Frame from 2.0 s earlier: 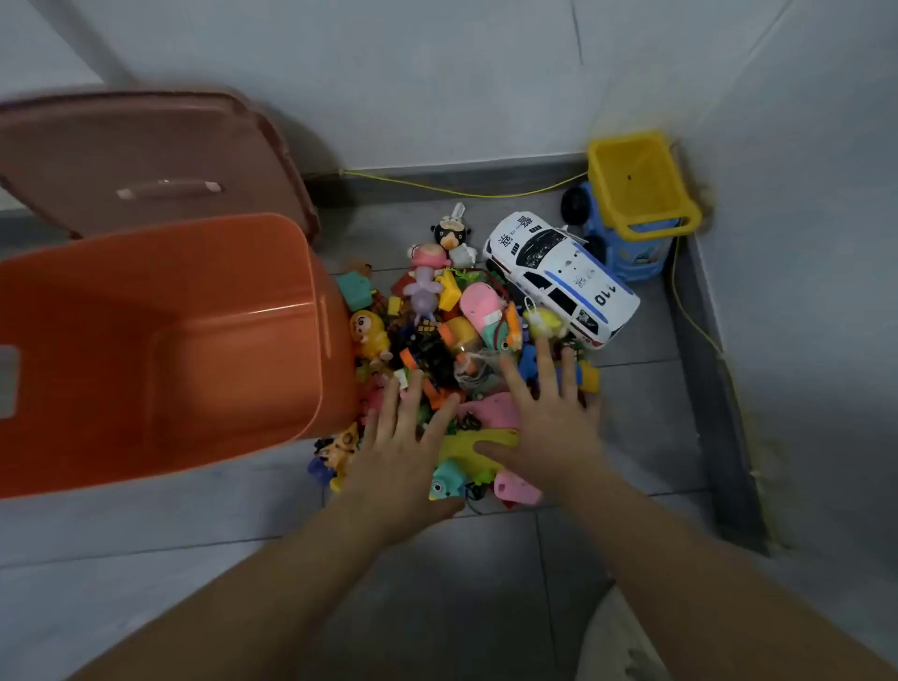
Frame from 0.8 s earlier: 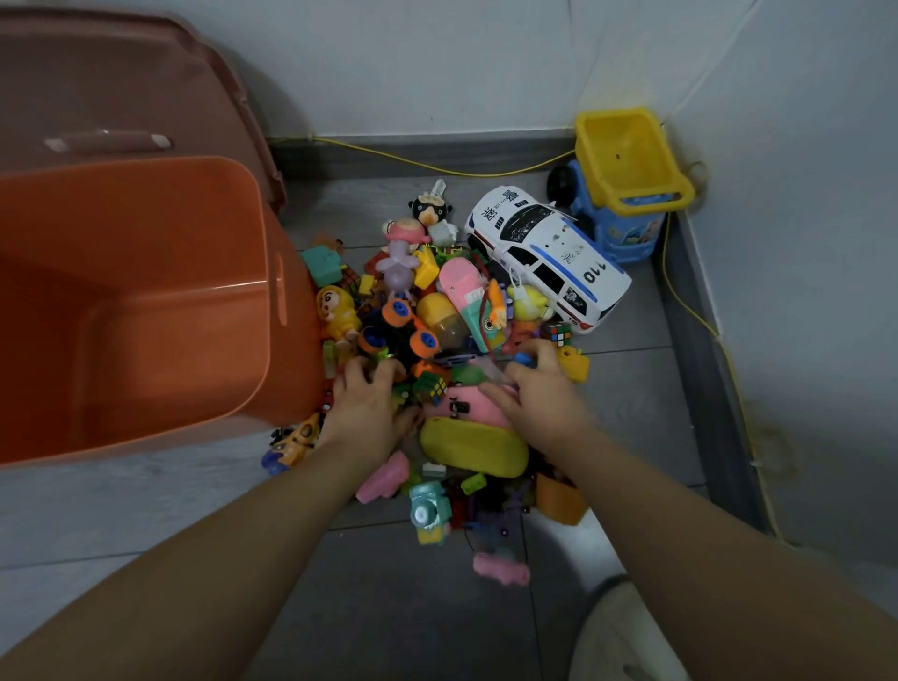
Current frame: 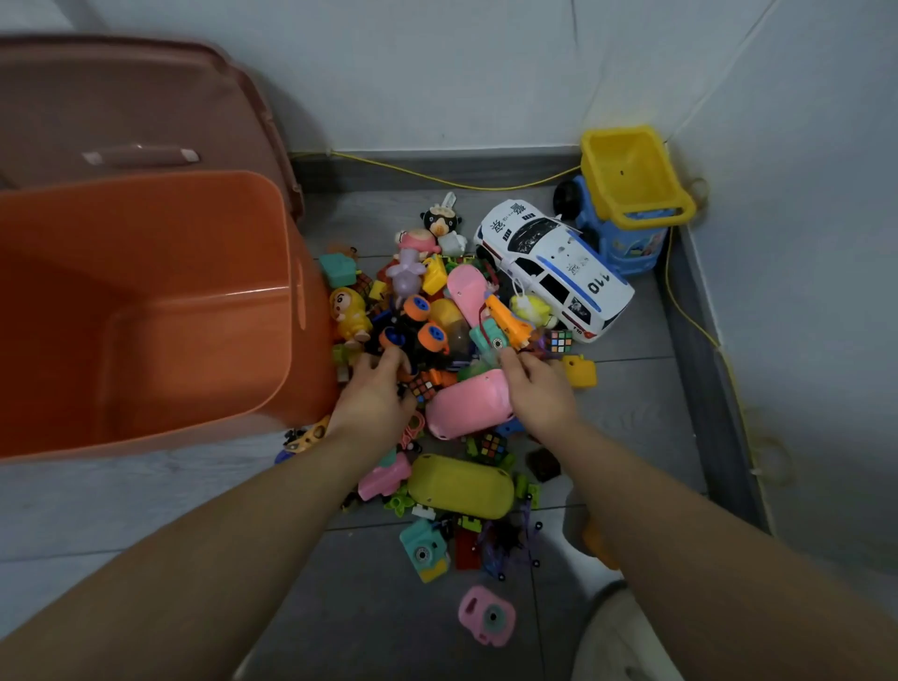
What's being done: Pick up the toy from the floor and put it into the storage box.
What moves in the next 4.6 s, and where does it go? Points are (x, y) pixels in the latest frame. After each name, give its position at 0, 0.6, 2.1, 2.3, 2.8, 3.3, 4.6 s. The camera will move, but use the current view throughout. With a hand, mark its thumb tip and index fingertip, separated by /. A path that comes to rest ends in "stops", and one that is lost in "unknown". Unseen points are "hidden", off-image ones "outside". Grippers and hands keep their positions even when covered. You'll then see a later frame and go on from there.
pink oval toy console: (470, 403) (452, 418) (452, 418) (452, 418) (452, 418) (450, 409) (413, 346)
black toy car with orange wheels: (413, 334) (431, 268) (259, 380) stops
blue toy with cord: (535, 315) (540, 274) (264, 292) (271, 290) stops
left hand: (408, 392)/(402, 370) (417, 333)/(406, 305) (150, 314)/(157, 309) (165, 289)/(171, 265) (369, 279)/(380, 230) (430, 408)/(422, 341) (403, 346)/(392, 347)
right hand: (506, 348)/(500, 364) (518, 261)/(519, 261) (178, 295)/(158, 260) (222, 284)/(202, 247) (407, 325)/(421, 268) (463, 416)/(469, 356) (463, 347)/(476, 269)

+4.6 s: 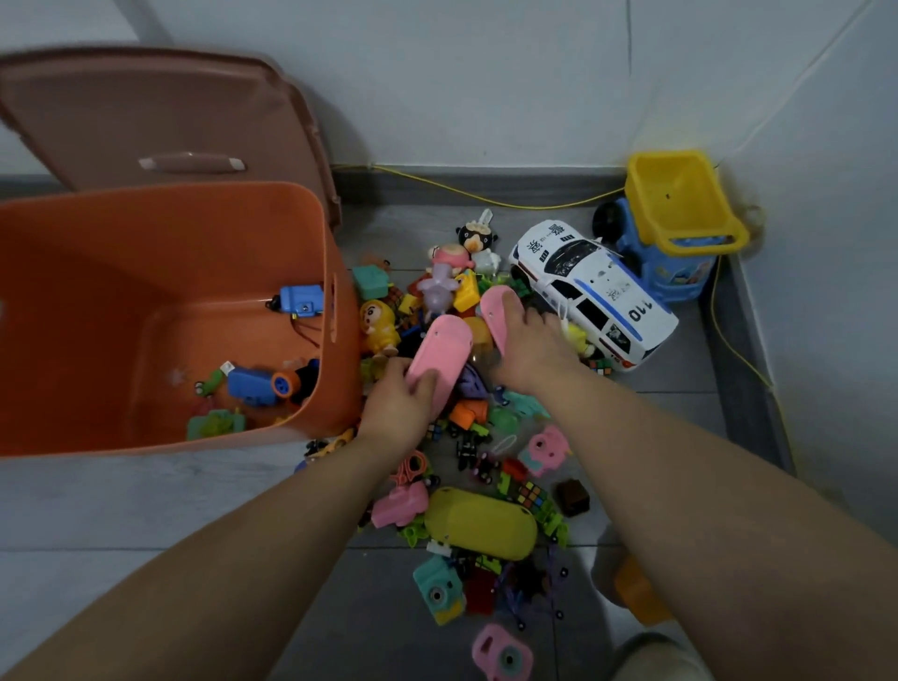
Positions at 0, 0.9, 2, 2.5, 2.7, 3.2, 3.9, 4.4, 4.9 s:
pink oval toy console: (439, 362) (459, 250) (272, 337) (162, 348) stops
pink oval toy console: (497, 316) (526, 239) hidden (245, 331) stops
yellow-green oval toy console: (481, 524) (481, 524) (481, 524) (481, 524) (481, 524) (481, 524) (490, 477) (481, 428) (479, 388)
orange toy mixer drum with black stripe: (641, 590) (641, 590) (641, 590) (641, 590) (641, 590) (641, 590) (641, 590) (653, 595) (572, 488)
left hand: (432, 365)/(420, 365) (422, 238)/(414, 221) (108, 284)/(85, 252) (340, 233)/(335, 184) (429, 229)/(420, 188) (454, 389)/(445, 344) (473, 494)/(470, 442) (478, 450)/(455, 444) (484, 424)/(449, 423)
right hand: (492, 369)/(511, 289) (521, 244)/(528, 241) (199, 268)/(183, 200) (393, 265)/(402, 210) (452, 319)/(469, 247) (488, 432)/(504, 355) (536, 514)/(538, 423) (613, 617)/(596, 500) (556, 530)/(562, 456)

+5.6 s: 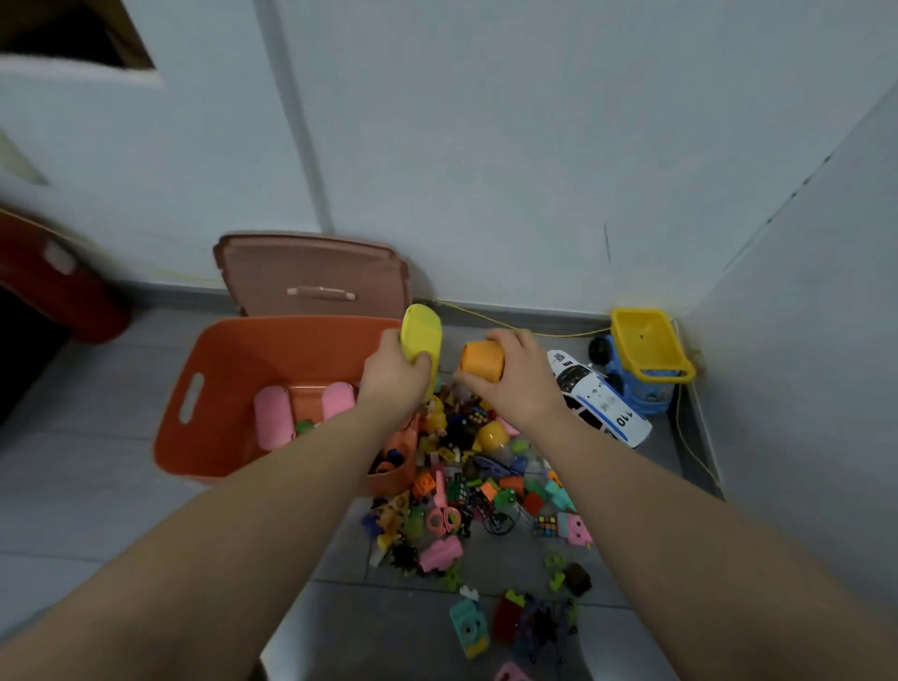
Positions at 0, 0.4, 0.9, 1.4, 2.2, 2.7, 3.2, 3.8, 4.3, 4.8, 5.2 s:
yellow-green oval toy console: (421, 337) (331, 365) (336, 435) stops
orange toy mixer drum with black stripe: (483, 361) (383, 387) (381, 402) (380, 414) stops
pink animal-shaped toy: (441, 553) (441, 553) (441, 553) (441, 553) hidden hidden (463, 539) (465, 509) (478, 456) (441, 362) (355, 359)
red block and purple spider toy bunch: (526, 622) (526, 622) (526, 622) (526, 622) (514, 608) (527, 546) (519, 535) (528, 525) (523, 466) (492, 372) (401, 370)
pink scissors and mini cube bunch: (442, 513) (442, 513) (442, 513) (442, 513) (442, 513) (446, 494) (459, 482) (449, 474) stops
pink toy camera with handle: (511, 673) (511, 673) (511, 673) (511, 673) (517, 675) (495, 637) stops
teal and yellow toy camera: (470, 628) (470, 628) (470, 628) (470, 628) (474, 614) (482, 548) (490, 543) stops
pink toy camera with grey grip: (575, 528) (575, 528) (575, 528) (575, 528) (575, 528) (579, 525) (550, 492) (547, 484) (550, 489) stops
left hand: (423, 355)/(405, 340) (329, 374)/(309, 369) (420, 396)/(406, 360) (487, 470)/(484, 431) (484, 631)/(489, 538) (492, 576)/(458, 499) (488, 562)/(475, 498) (472, 519)/(467, 493) (482, 472)/(484, 451) (450, 383)/(444, 380) (358, 381)/(352, 369)
right hand: (453, 374)/(486, 337) (372, 401)/(373, 352) (447, 416)/(453, 378) (496, 524)/(505, 464) outside/(487, 597) (513, 567)/(556, 502) (508, 554)/(521, 492) (528, 540)/(530, 508) (535, 476)/(541, 468) (492, 389)/(494, 379) (400, 387)/(400, 372)

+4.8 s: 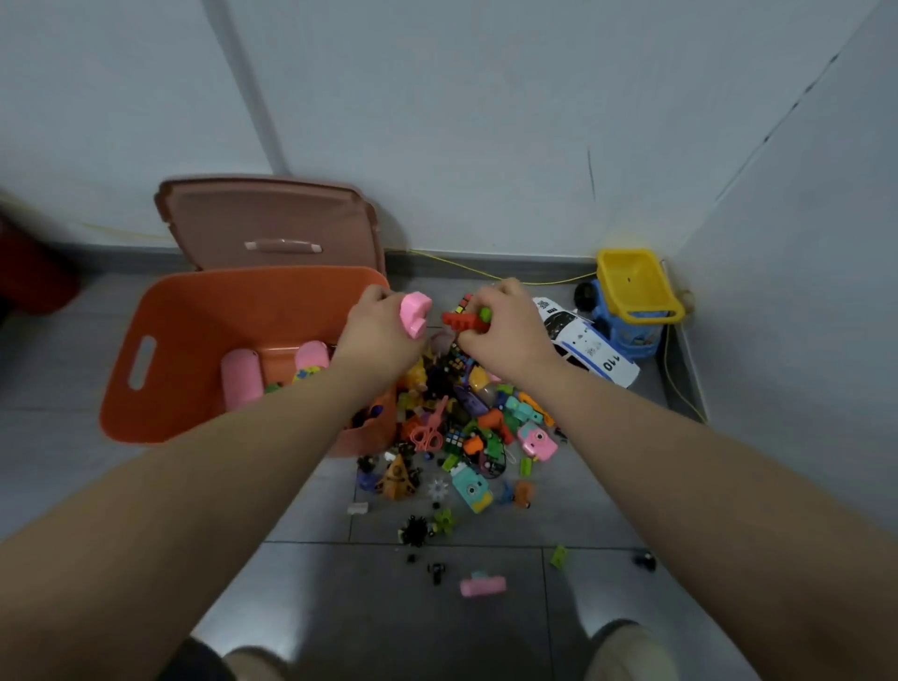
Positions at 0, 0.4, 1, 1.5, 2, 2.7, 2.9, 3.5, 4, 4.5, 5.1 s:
pink animal-shaped toy: (414, 312) (321, 314) (309, 352) (271, 402) (271, 402) (271, 402) (271, 402) (271, 402) (271, 402) hidden hidden
red block and purple spider toy bunch: (467, 319) (368, 321) hidden hidden hidden (305, 441) (305, 441) (305, 441) hidden hidden hidden
yellow capsule egg toy: (473, 384) (473, 384) (473, 384) (473, 384) (473, 384) (472, 387) (477, 388) (494, 362) (485, 269) (371, 186) (285, 307)
pink scissors and mini cube bunch: (429, 430) (429, 430) (429, 430) (429, 430) hidden hidden hidden (460, 412) (455, 320) (325, 289) (280, 355)
purple toy boat: (470, 407) (470, 407) (470, 407) (470, 407) (470, 407) (477, 407) (478, 413) (484, 404) (491, 393) stops
left hand: (419, 329)/(414, 328) (318, 333)/(311, 321) (317, 343)/(280, 309) (441, 335)/(432, 298) (483, 431)/(449, 373) (502, 467)/(459, 403) (481, 457)/(459, 407) (481, 410)/(473, 401) (477, 322)/(469, 310) (350, 281)/(337, 264) (309, 337)/(255, 301)
right hand: (466, 334)/(467, 322) (364, 336)/(362, 319) (334, 337)/(328, 292) (445, 383)/(438, 335) (503, 443)/(499, 364) (507, 441)/(470, 381) (498, 439)/(475, 393) (510, 397)/(492, 377) (485, 309)/(488, 276) (381, 240)/(382, 197) (303, 324)/(275, 290)

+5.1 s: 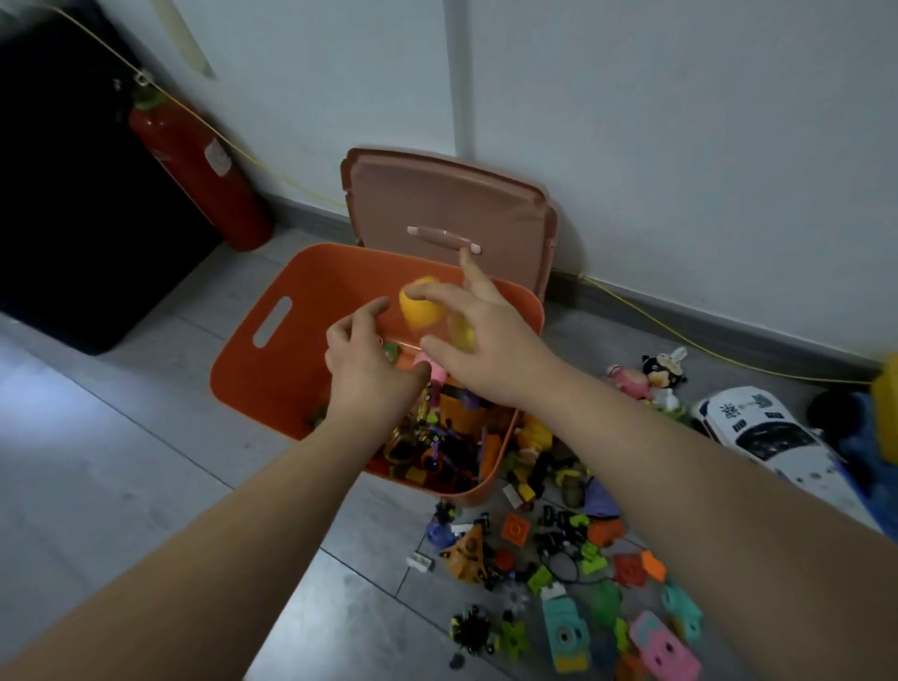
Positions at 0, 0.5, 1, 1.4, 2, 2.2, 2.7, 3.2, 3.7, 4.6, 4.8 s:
yellow capsule egg toy: (424, 303) (371, 335) stops
pink scissors and mini cube bunch: (400, 354) (371, 411) stops
puzzle cube and yellow toy camera bunch: hidden hidden (628, 423) (604, 430) (593, 460) (592, 469) (656, 428) (646, 311) (439, 315) (457, 418) (461, 440)
yellow doll figure: (533, 437) (533, 437) (534, 422) (535, 411) (535, 450) (525, 463) (571, 456) (537, 322) (374, 330) (401, 361) (401, 361)
small pink and teal toy camera: (669, 462) (669, 462) (669, 462) (669, 462) (669, 462) (669, 462) (669, 462) (669, 462) (669, 462) (669, 462) (672, 483)
left hand: (428, 354)/(385, 294) (568, 351)/(555, 283) (630, 472)/(596, 399) (630, 495)/(591, 394) (601, 537)/(579, 452) (600, 539)/(572, 466) (605, 493)/(610, 457) (587, 358)/(580, 309) (404, 331)/(372, 290) (612, 392)/(614, 335) (653, 498)/(680, 448)
right hand: (424, 339)/(405, 289) (599, 324)/(611, 271) (634, 435)/(651, 371) (612, 464)/(617, 370) (606, 486)/(597, 423) (606, 494)/(593, 428) (648, 459)/(664, 390) (628, 342)/(674, 272) (431, 351)/(439, 259) (623, 423)/(648, 355) (649, 515)/(660, 439)

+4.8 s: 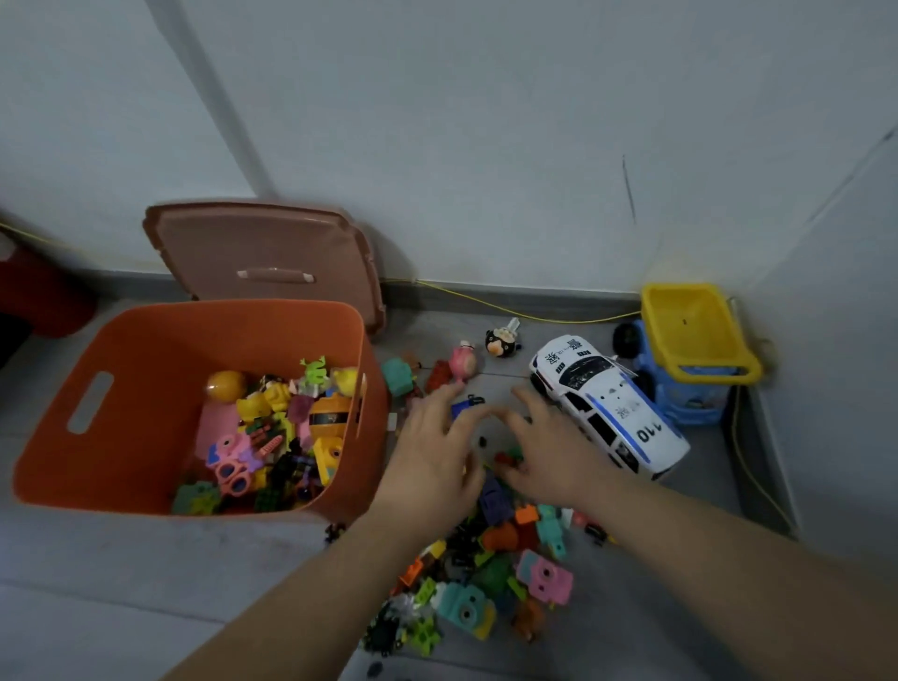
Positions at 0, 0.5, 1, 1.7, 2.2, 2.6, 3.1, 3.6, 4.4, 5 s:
small pink and teal toy camera: (533, 475) (531, 475) (502, 489) (513, 483) (493, 399) (393, 288) (170, 347) (178, 397) (190, 468) (190, 468)
handful of small building blocks: hidden (432, 514) (452, 506) (451, 502) (446, 436) (342, 354) (125, 394) hidden hidden hidden
teal and yellow toy camera: (464, 608) (464, 608) (464, 608) (464, 608) (464, 608) (464, 608) (464, 608) (464, 608) (464, 608) (491, 624)
pink toy camera with grey grip: (544, 577) (544, 577) (544, 577) (544, 577) (544, 577) (544, 577) (544, 577) (544, 577) (544, 577) (558, 602)
purple toy boat: (494, 497) (494, 497) (487, 525) (484, 491) (483, 498) stops
left hand: (479, 450)/(488, 402) (493, 579)/(415, 490) (502, 585)/(460, 478) (468, 507)/(447, 483) (464, 442)/(452, 431) (363, 355)/(354, 351) (152, 382)/(129, 371) (139, 406)/(128, 372) (492, 474)/(494, 432) (494, 628)/(461, 510)
right hand: (494, 467)/(492, 402) (513, 564)/(516, 444) (505, 544)/(474, 456) (502, 496)/(496, 465) (479, 419)/(477, 388) (381, 313)/(370, 272) (154, 380)/(134, 332) (165, 402)/(124, 364) (535, 486)/(527, 446) (571, 602)/(589, 512)

